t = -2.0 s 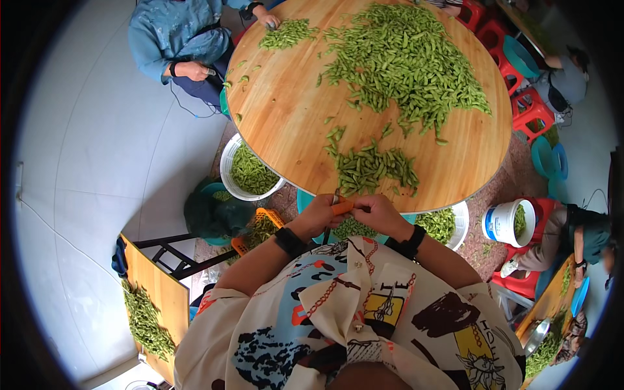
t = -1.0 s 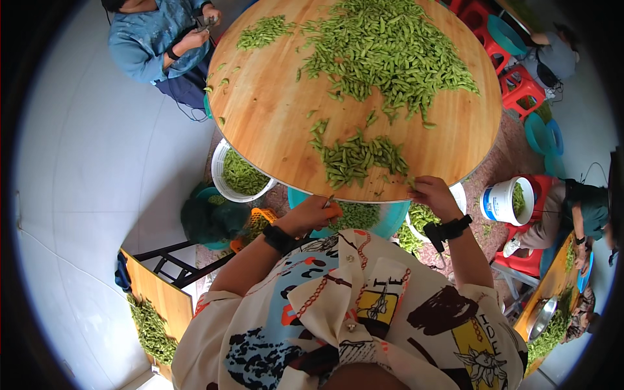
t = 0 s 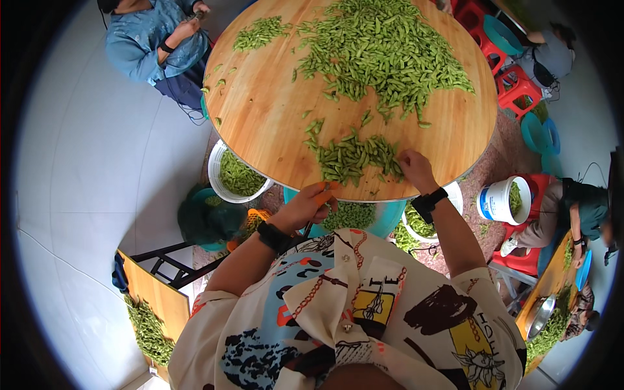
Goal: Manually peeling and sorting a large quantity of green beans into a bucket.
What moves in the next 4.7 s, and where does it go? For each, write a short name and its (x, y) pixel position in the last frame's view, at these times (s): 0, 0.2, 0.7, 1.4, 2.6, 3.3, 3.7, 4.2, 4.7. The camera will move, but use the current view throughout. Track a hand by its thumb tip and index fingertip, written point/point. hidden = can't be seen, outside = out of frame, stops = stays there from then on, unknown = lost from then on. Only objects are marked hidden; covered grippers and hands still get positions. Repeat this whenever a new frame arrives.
green bean pod: (396, 161) (399, 158) (355, 179) (344, 186) (339, 191) (337, 179) (335, 180) (343, 192) (377, 204)
left hand: (332, 194)/(339, 189) (338, 194)/(346, 190) (350, 190)/(357, 190) (344, 199)/(347, 198) (335, 206)/(336, 213) (329, 180)/(332, 181) (332, 179)/(331, 178) (340, 190)/(339, 183) (335, 210)/(332, 206)
right hand: (401, 160)/(401, 158) (398, 159)/(400, 156) (362, 175)/(354, 170) (349, 185)/(346, 177) (343, 195)/(343, 187) (341, 179)/(343, 177) (336, 185)/(332, 187) (344, 191)/(342, 197) (387, 200)/(384, 204)

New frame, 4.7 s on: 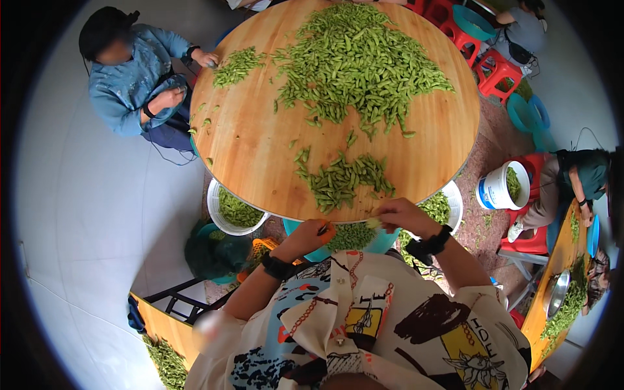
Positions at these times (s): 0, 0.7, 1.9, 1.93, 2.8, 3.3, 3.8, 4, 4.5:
green bean pod: hidden (385, 181) (340, 198) (340, 198) (339, 197) (339, 203) (351, 205) (354, 204) hidden
left hand: (334, 233)/(332, 230) (325, 225)/(332, 221) (338, 214)/(342, 215) (338, 214)/(342, 215) (333, 205)/(331, 198) (340, 209)/(335, 202) (351, 219)/(352, 214) (351, 216)/(350, 212) (331, 223)/(330, 224)
right hand: (383, 216)/(381, 221) (390, 183)/(392, 178) (343, 189)/(338, 191) (343, 188)/(338, 191) (345, 192)/(342, 190) (342, 196)/(336, 196) (357, 201)/(352, 199) (357, 197)/(352, 197) (426, 215)/(428, 213)

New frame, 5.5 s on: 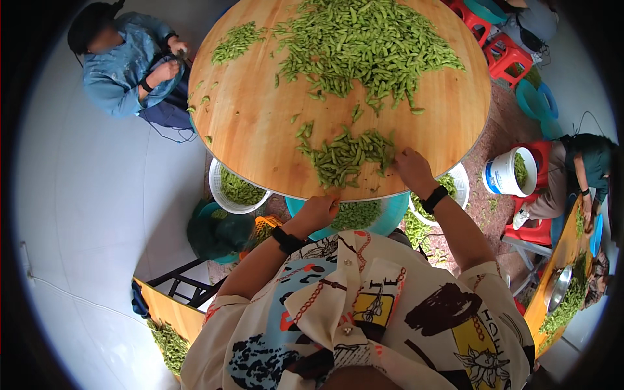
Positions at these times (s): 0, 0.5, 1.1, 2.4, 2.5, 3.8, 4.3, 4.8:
green bean pod: hidden hidden (368, 171) (340, 186) (338, 186) (335, 185) (337, 188) (330, 189)
left hand: (336, 204)/(335, 200) (328, 211)/(329, 210) (326, 206)/(331, 203) (320, 193)/(328, 183) (322, 193)/(331, 183) (334, 201)/(343, 193) (333, 205)/(339, 202) (335, 201)/(341, 205)
right hand: (397, 166)/(400, 161) (401, 158)/(395, 157) (371, 168)/(368, 167) (348, 184)/(353, 183) (347, 184)/(352, 182) (340, 175)/(336, 175) (340, 175)/(338, 176) (333, 181)/(335, 180)

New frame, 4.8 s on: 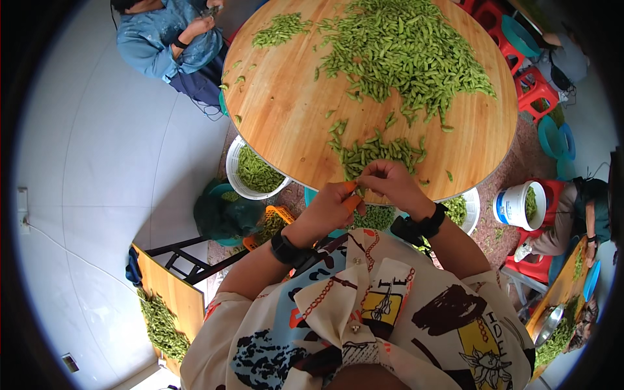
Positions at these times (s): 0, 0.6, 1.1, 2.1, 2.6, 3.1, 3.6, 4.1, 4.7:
green bean pod: (358, 187) (368, 192) (358, 193) (367, 188) (367, 196) (421, 206) hidden hidden hidden
green bean pod: hidden hidden hidden hidden hidden hidden (407, 176) (395, 182) (379, 182)
left hand: (362, 199)/(366, 204) (361, 204)/(367, 207) (361, 202)/(355, 196) (358, 189)/(359, 187) (364, 202)/(361, 203) (356, 216)/(353, 216) (357, 211)/(357, 213) (368, 192)/(377, 186) (375, 194)/(382, 193)
right hand: (362, 180)/(363, 180) (375, 185)/(370, 184) (364, 193)/(363, 197) (374, 185)/(373, 187) (374, 196)/(372, 197) (426, 199)/(424, 201) (411, 184)/(413, 181) (399, 178)/(396, 177) (387, 175)/(381, 173)

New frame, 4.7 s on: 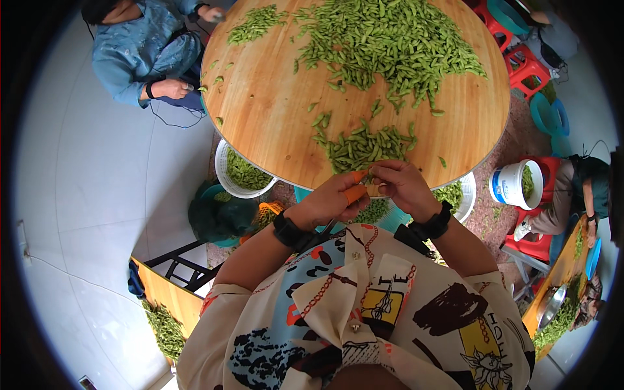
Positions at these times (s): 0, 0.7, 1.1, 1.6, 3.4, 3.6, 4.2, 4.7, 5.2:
green bean pod: hidden hidden hidden hidden (374, 169) (372, 171) (361, 172) (355, 171) (353, 174)
left hand: (365, 190)/(373, 188) (360, 193)/(368, 190) (362, 193)/(368, 195) (359, 190)/(358, 187) (344, 191)/(353, 182) (347, 189)/(356, 180) (354, 184)/(363, 177) (352, 185)/(360, 180) (353, 184)/(358, 183)
right hand: (377, 169)/(370, 166) (376, 168)/(367, 170) (365, 174)/(360, 173) (370, 178)/(362, 171) (378, 173)/(378, 170) (377, 172)/(374, 172) (369, 169)/(360, 165) (362, 171)/(354, 167) (359, 163)/(354, 164)

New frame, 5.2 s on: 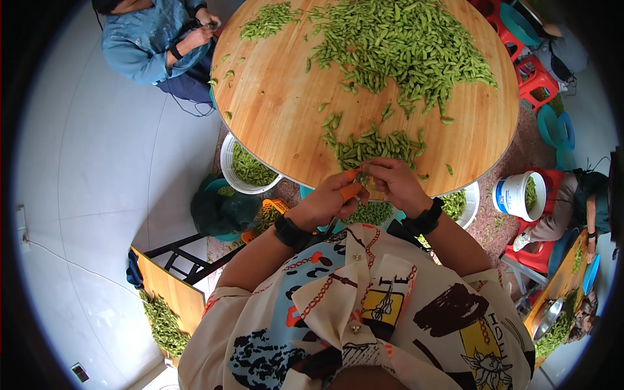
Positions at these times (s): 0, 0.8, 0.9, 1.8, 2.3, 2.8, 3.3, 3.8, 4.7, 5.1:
green bean pod: (362, 176) (365, 183) (364, 181) (361, 182) (379, 189) hidden hidden hidden hidden hidden
left hand: (361, 187)/(367, 186) (358, 197)/(367, 196) (360, 197)/(368, 197) (359, 194)/(363, 188) (360, 205)/(354, 209) (346, 212)/(345, 211) (341, 211)/(342, 210) (342, 207)/(347, 201) (364, 197)/(373, 194) (361, 198)/(368, 196)
right hand: (368, 166)/(363, 167) (373, 176)/(367, 177) (370, 173)/(366, 175) (371, 181)/(367, 178) (392, 196)/(388, 191) (397, 196)/(399, 193) (431, 200)/(435, 199) (366, 178)/(374, 177) (375, 180)/(364, 175) (368, 182)/(358, 179)

